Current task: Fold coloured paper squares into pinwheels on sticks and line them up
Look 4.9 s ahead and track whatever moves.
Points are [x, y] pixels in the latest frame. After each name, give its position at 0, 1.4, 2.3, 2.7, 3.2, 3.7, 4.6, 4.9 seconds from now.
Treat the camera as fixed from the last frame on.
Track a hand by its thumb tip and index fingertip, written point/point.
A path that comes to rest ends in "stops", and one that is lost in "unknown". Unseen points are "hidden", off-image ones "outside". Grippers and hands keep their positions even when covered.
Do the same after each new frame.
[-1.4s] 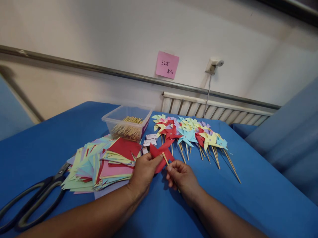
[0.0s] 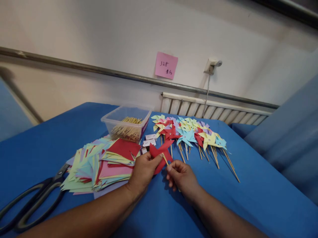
red paper pinwheel on a wooden stick: [162, 153] [162, 154] [166, 151] [165, 151] [160, 148] [160, 147] [192, 135] [192, 136]
right hand: [165, 165]/[168, 172] [166, 166]/[168, 172] [170, 161]/[165, 169] [166, 162]/[161, 171] [161, 166]/[165, 167] [162, 168]/[165, 172] [194, 148]/[195, 153] [195, 148]/[196, 152]

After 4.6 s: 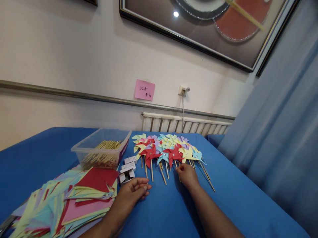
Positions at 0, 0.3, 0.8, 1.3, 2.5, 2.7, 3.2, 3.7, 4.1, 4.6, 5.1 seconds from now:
red paper square with diagonal cuts: [98, 178] [98, 178] [98, 178] [98, 178] [98, 178] [106, 184] [105, 179] [103, 179] [98, 184] stops
left hand: [149, 185]/[149, 182] [150, 187]/[149, 183] [153, 206]/[158, 202] [150, 210]/[155, 212] [109, 191]/[117, 176] [111, 193]/[117, 178] [110, 188]/[114, 179] [107, 185]/[110, 179] [104, 191]/[112, 180] [107, 185]/[112, 183] [106, 180]/[112, 183]
right hand: [177, 167]/[178, 172] [177, 167]/[179, 171] [161, 180]/[163, 186] [153, 191]/[154, 201] [148, 204]/[149, 210] [148, 205]/[148, 211] [147, 209]/[146, 215] [147, 210]/[146, 214] [147, 210]/[146, 215] stops

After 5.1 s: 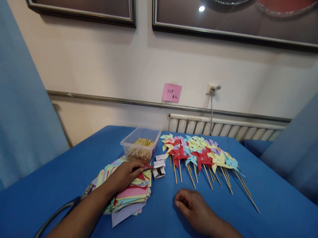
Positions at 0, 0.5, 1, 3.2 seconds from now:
red paper square with diagonal cuts: [142, 169] [143, 168] [135, 158] [167, 179]
left hand: [145, 168]/[149, 171] [144, 169]/[148, 172] [132, 157]/[133, 155] [159, 183]/[164, 182]
right hand: [178, 205]/[177, 208] [178, 204]/[177, 208] [153, 204]/[153, 176] [176, 187]/[162, 192]

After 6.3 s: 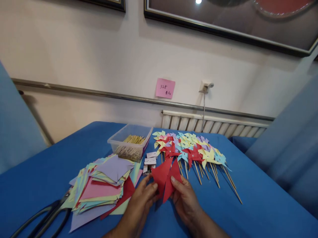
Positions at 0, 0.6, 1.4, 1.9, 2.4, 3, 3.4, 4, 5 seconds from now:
red paper square with diagonal cuts: [166, 178] [164, 179] [159, 181] [159, 183] [162, 190] [157, 181] [155, 185] [158, 175] [153, 178]
left hand: [156, 182]/[154, 171] [157, 185]/[148, 164] [159, 187]/[158, 172] [156, 186]/[158, 175] [158, 191]/[162, 180] [154, 183]/[156, 172] [151, 183]/[154, 175] [149, 176]/[152, 164] [152, 177]/[154, 171]
right hand: [172, 178]/[168, 172] [168, 181]/[166, 176] [167, 182]/[163, 186] [173, 179]/[169, 181] [173, 179]/[172, 180] [177, 174]/[171, 175] [170, 183]/[165, 178] [167, 187]/[162, 179] [165, 194]/[162, 181]

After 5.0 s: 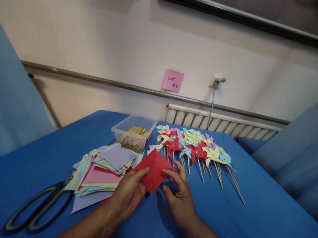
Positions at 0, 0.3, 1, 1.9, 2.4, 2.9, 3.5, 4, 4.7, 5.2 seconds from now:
red paper square with diagonal cuts: [154, 170] [154, 172] [155, 172] [158, 176] [159, 178] [159, 179] [160, 183] [164, 191] [166, 180] [164, 181]
left hand: [153, 168]/[156, 163] [154, 170]/[158, 164] [154, 171]/[158, 163] [160, 175]/[164, 173] [164, 180]/[164, 180] [164, 181]/[164, 178] [163, 185]/[163, 180] unknown
right hand: [166, 187]/[163, 173] [163, 190]/[159, 180] [162, 190]/[159, 183] [165, 183]/[164, 189] unknown

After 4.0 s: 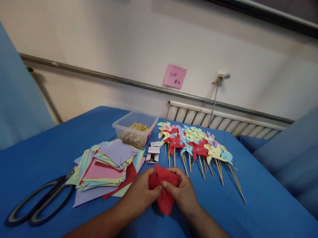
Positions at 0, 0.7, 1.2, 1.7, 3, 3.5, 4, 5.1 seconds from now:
red paper square with diagonal cuts: [164, 187] [167, 176] [165, 178] [153, 170] [157, 179] [156, 177] [157, 178] [161, 189]
right hand: [162, 182]/[166, 173] [172, 174]/[171, 169] [170, 176]/[169, 170] [171, 179]/[174, 163] [164, 183]/[168, 191] [166, 182]/[166, 188] [167, 183]/[167, 188] [169, 180]/[166, 175]

